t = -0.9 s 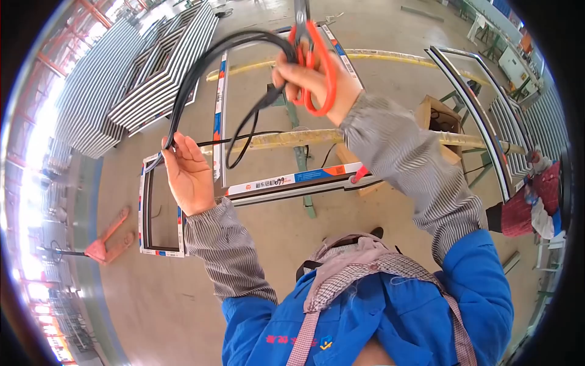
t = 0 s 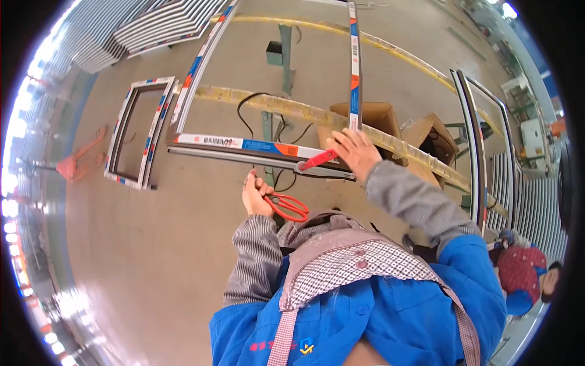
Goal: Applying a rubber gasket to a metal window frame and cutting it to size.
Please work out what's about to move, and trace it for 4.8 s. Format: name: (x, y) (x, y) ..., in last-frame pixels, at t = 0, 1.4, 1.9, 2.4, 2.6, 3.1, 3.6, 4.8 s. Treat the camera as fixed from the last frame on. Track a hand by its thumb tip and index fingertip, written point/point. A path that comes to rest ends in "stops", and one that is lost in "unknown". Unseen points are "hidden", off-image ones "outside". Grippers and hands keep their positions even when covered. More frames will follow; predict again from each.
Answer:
red-handled scissors: (280, 203) hidden (300, 215) (277, 218) (272, 210) (275, 157) hidden hidden
red-handled roller tool: (317, 160) (319, 168) (308, 167) (267, 160) (263, 182) (267, 137) (285, 108) hidden
left hand: (250, 174)/(256, 173) (283, 165)/(281, 172) (267, 174)/(274, 178) (241, 197)/(251, 195) (231, 191)/(244, 184) (218, 151)/(231, 146) (165, 220)/(166, 219) (208, 152)/(214, 127)
right hand: (351, 156)/(332, 140) (340, 165)/(324, 165) (328, 163)/(315, 163) (285, 160)/(274, 154) (282, 190)/(271, 176) (282, 159)/(273, 134) (291, 112)/(294, 107) (290, 200)/(307, 204)

